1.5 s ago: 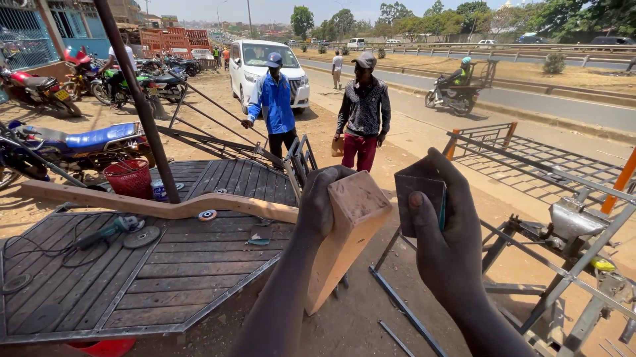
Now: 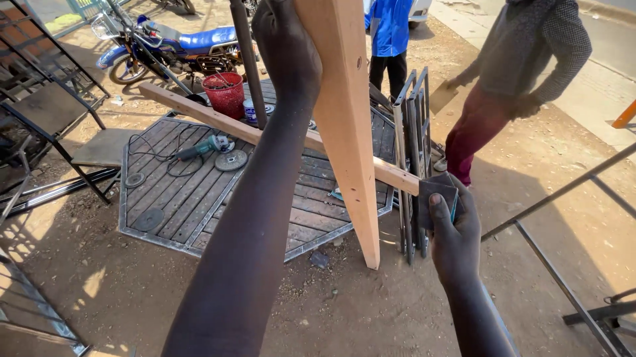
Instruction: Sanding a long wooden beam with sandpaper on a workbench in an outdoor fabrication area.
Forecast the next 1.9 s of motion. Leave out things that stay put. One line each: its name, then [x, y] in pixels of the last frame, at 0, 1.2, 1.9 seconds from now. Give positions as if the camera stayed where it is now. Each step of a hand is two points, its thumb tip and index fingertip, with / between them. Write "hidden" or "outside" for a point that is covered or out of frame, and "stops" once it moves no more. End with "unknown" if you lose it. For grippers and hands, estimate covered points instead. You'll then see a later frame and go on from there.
long light wooden beam: [346, 114] [294, 122] outside
folded dark sandpaper: [437, 198] [345, 151] [6, 228]
left hand: outside/[300, 5] [346, 188]/[315, 177] [45, 296]/[35, 306]
right hand: [436, 196]/[442, 177] [349, 162]/[344, 174] [18, 235]/outside

